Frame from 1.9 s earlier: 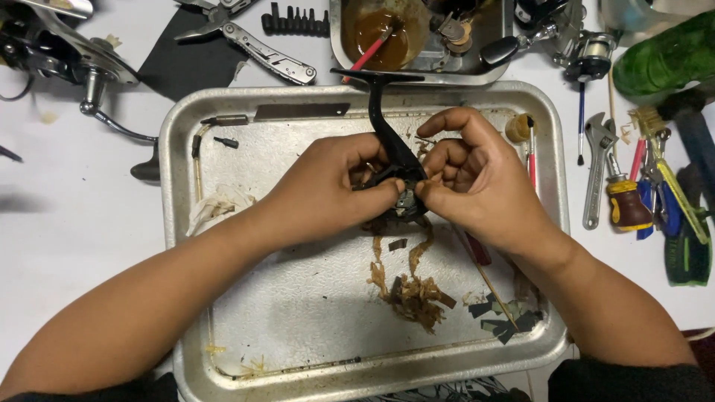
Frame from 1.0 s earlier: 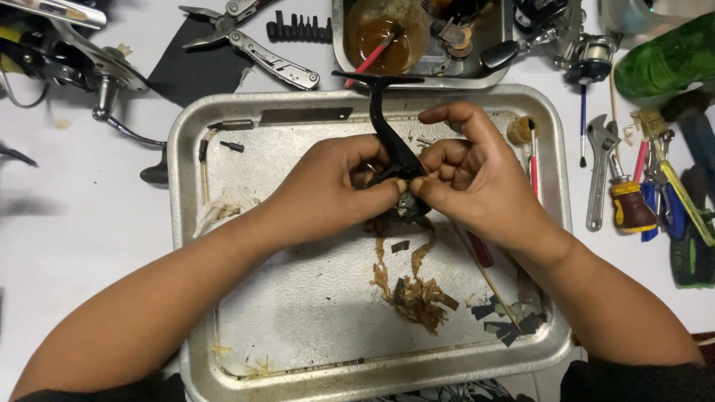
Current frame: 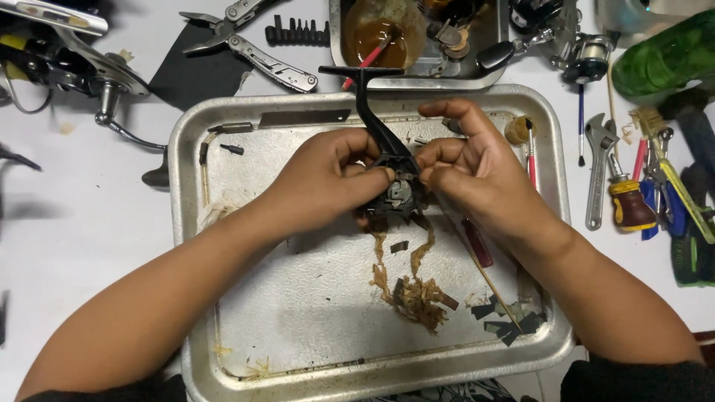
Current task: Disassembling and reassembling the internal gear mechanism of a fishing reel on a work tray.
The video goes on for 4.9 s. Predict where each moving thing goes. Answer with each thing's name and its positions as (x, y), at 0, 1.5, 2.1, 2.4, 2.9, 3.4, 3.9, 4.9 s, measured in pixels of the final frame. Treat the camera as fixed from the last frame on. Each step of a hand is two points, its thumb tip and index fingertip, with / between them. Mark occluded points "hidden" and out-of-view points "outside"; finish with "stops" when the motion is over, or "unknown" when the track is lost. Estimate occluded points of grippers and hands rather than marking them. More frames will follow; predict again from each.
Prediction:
black fishing reel body: (392, 166) (396, 174) (396, 171) (387, 151) (341, 113) (303, 134) (307, 140) (306, 130)
left hand: (395, 176)/(394, 172) (393, 192)/(396, 188) (397, 191)/(404, 177) (386, 169)/(393, 158) (343, 118)/(339, 118) (307, 144)/(303, 150) (303, 145)/(313, 152) (301, 131)/(299, 147)
right hand: (423, 179)/(422, 115) (409, 190)/(425, 129) (409, 190)/(427, 121) (413, 176)/(431, 102) (457, 192)/(473, 197) (397, 181)/(396, 170) (387, 163)/(383, 155) (389, 171)/(388, 163)

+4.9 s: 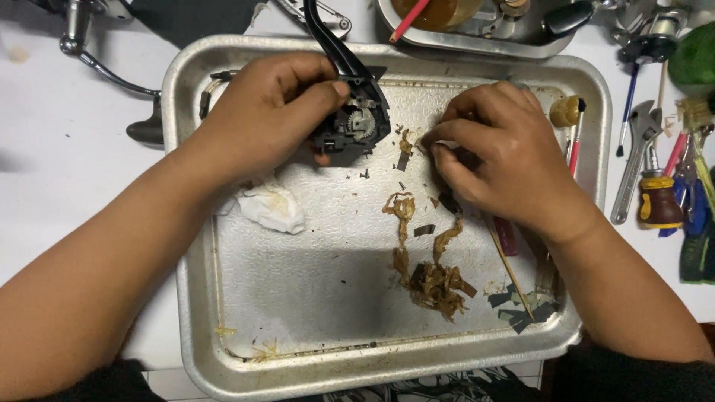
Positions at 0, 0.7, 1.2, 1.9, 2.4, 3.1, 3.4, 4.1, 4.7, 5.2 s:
black fishing reel body: (353, 92) (337, 79) (340, 84) (340, 80) (343, 82) (345, 81) (344, 84) (337, 77) (341, 78) (371, 75)
brown stained tissue wad: (431, 274) (431, 274) (431, 269) (444, 252) (445, 250) (445, 248) (446, 244) (448, 239) (459, 249) (459, 260)
left hand: (346, 92)/(342, 112) (331, 59)/(325, 89) (330, 58)/(329, 89) (335, 59)/(318, 99) (338, 61)/(318, 103) (338, 59)/(320, 98) (337, 59)/(316, 96) (327, 44)/(312, 90) (329, 49)/(309, 91) (362, 38)/(340, 93)
right hand: (437, 150)/(435, 139) (466, 117)/(466, 111) (459, 292)/(443, 260) (478, 285)/(464, 264) (474, 276)/(471, 259) (486, 278)/(481, 260) (502, 267)/(480, 247) (482, 267)/(482, 248) (510, 278)/(490, 261) (494, 195)/(492, 183)

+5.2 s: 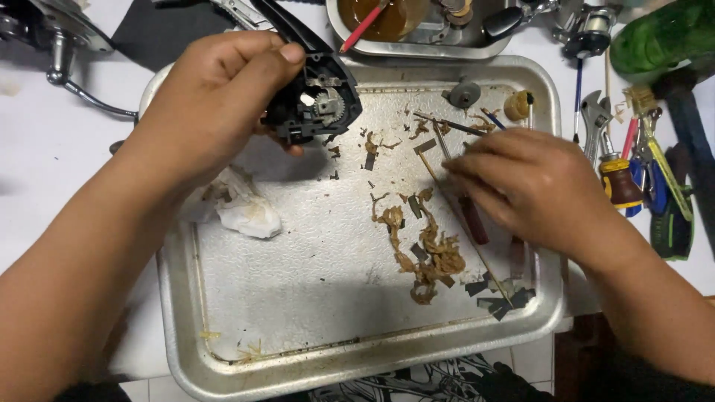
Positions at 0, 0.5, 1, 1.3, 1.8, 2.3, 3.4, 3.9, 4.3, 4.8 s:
black fishing reel body: (316, 82) (361, 81) (368, 96) (368, 94) (354, 75) (338, 62) (324, 47) (326, 50) (323, 56) (317, 56)
left hand: (304, 51)/(290, 99) (354, 70)/(335, 103) (356, 90)/(366, 107) (353, 88)/(364, 103) (345, 56)/(328, 90) (321, 30)/(297, 78) (302, 11)/(276, 67) (307, 16)/(277, 74) (301, 15)/(270, 77) (295, 13)/(273, 78)
right hand: (451, 185)/(449, 174) (412, 126)/(414, 123) (459, 107)/(445, 93) (453, 115)/(444, 93) (452, 106)/(456, 93) (450, 99)/(450, 92) (418, 119)/(418, 116) (412, 126)/(414, 121) (389, 146)/(385, 133) (367, 137)/(364, 127)

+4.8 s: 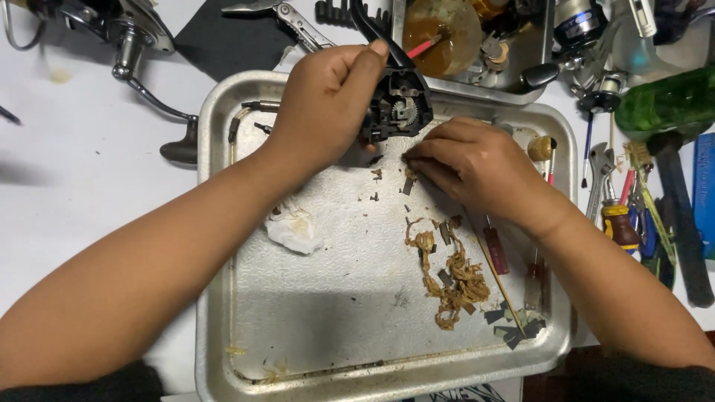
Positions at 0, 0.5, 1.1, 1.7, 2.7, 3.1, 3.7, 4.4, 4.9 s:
black fishing reel body: (398, 89) (399, 86) (400, 87) (414, 120) (409, 121) (413, 121) (415, 130) (419, 131) (418, 136)
left hand: (385, 49)/(353, 104) (368, 34)/(368, 93) (371, 37)/(359, 95) (409, 84)/(368, 126) (415, 96)/(368, 132) (421, 132)/(425, 134) (416, 139)/(417, 132) (418, 137)/(416, 134) (414, 136)/(410, 136)
right hand: (412, 164)/(411, 155) (440, 150)/(442, 142) (449, 144)/(443, 132) (450, 135)/(449, 121) (421, 139)/(424, 125) (422, 139)/(427, 126) (515, 131)/(516, 127) (551, 244)/(555, 223) (537, 274)/(566, 294)

